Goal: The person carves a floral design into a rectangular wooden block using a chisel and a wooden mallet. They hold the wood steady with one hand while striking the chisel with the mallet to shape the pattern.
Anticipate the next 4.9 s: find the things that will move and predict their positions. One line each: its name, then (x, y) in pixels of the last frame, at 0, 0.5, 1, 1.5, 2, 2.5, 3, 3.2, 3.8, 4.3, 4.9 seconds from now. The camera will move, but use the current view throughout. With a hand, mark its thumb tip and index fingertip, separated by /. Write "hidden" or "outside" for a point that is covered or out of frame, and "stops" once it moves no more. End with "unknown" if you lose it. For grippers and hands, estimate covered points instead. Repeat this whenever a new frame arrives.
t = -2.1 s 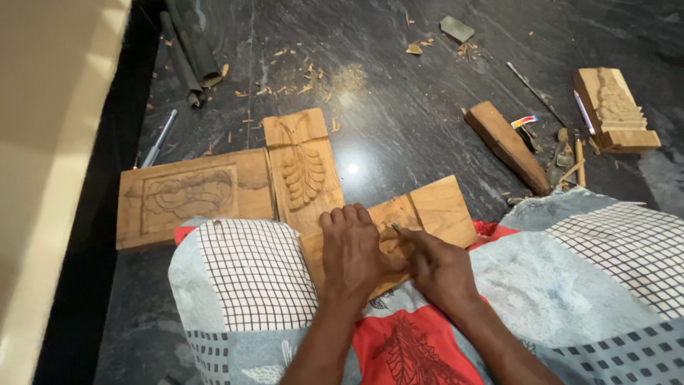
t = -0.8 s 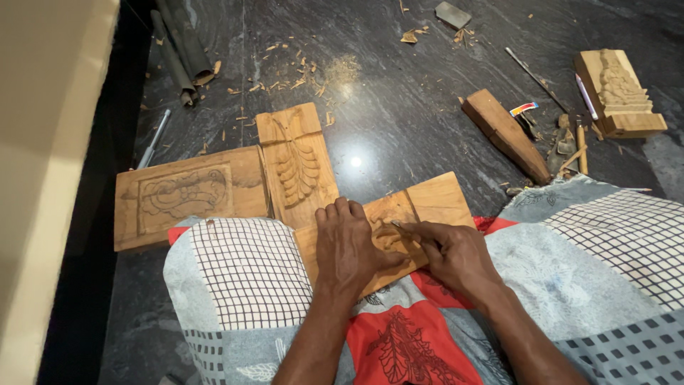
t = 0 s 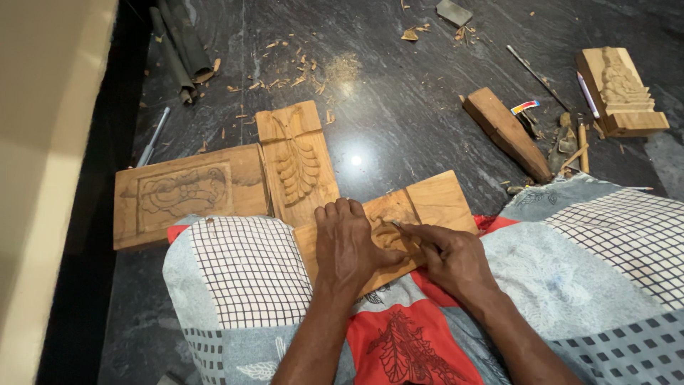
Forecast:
small metal carving chisel: (401, 226) (401, 227) (397, 225) (411, 217) (397, 228) (391, 226) (399, 230) (395, 229) (395, 226) (398, 229) (402, 228)

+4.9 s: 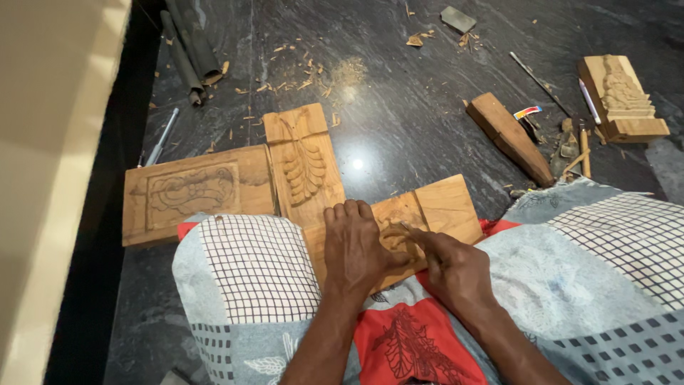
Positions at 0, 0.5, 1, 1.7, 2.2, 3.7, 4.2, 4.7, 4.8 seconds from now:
left hand: (413, 255)/(365, 221) (410, 254)/(367, 218) (410, 255)/(366, 221) (405, 258)/(366, 221) (413, 252)/(366, 217) (408, 251)/(360, 205) stops
right hand: (429, 249)/(413, 232) (429, 252)/(411, 232) (429, 253)/(411, 232) (410, 254)/(402, 234) (420, 252)/(409, 233) (423, 260)/(404, 229) (420, 258)/(404, 226) (412, 251)/(402, 228) (409, 255)/(400, 229)

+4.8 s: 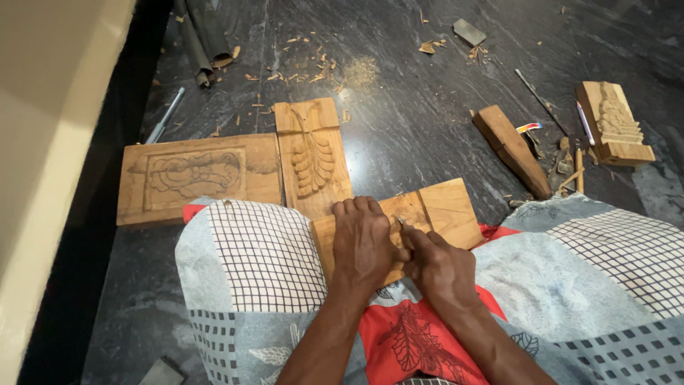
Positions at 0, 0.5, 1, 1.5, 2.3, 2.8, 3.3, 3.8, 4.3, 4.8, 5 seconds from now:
small metal carving chisel: (403, 224) (405, 226) (402, 224) (418, 225) (401, 226) (410, 230) (408, 225) (419, 223) (413, 225) (427, 217) (416, 222)
left hand: (408, 258)/(366, 208) (413, 254)/(368, 208) (409, 255)/(369, 208) (415, 255)/(373, 213) stops
right hand: (412, 256)/(405, 230) (426, 259)/(412, 232) (411, 253)/(406, 229) (426, 241)/(420, 223) (414, 243)/(409, 228) (426, 250)/(417, 231) (417, 241)/(414, 226) (429, 239)/(424, 223) (420, 239)/(420, 224) (441, 233)/(436, 217) (426, 237)/(425, 222)

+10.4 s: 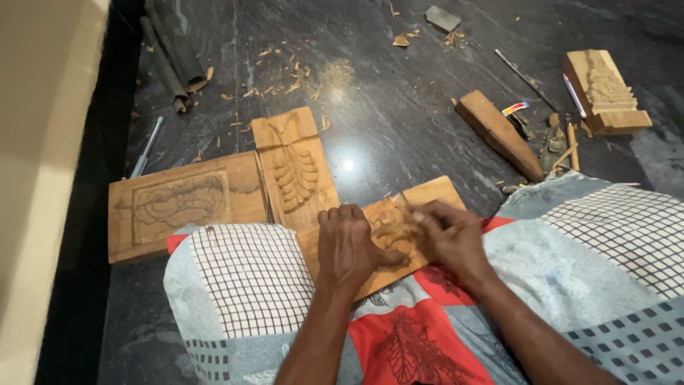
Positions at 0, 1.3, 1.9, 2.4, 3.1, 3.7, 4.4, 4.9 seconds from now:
small metal carving chisel: (406, 206) (405, 225) (402, 223) (405, 226) (406, 225) (402, 224) (395, 219) (407, 216)
right hand: (420, 215)/(411, 210) (425, 246)/(413, 228) (416, 237)/(408, 227) (428, 246)/(414, 230) (415, 237)/(412, 232) (413, 236)/(411, 229) (417, 235)/(404, 224) (430, 235)/(416, 216)

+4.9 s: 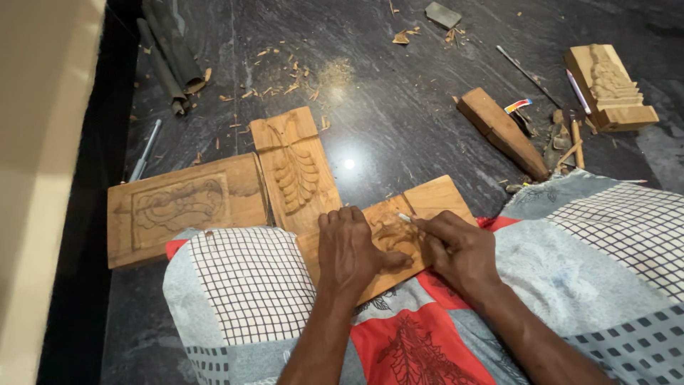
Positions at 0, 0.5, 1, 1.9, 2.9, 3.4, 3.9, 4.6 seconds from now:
small metal carving chisel: (408, 219) (403, 224) (401, 224) (413, 209) (400, 221) (419, 201) (402, 221) (401, 214)
right hand: (432, 238)/(418, 219) (412, 236)/(412, 230) (408, 235)/(411, 233) (422, 219)/(417, 218) (410, 227)/(425, 235) (425, 208)/(423, 207) (415, 230)/(415, 223) (415, 222)/(413, 213)

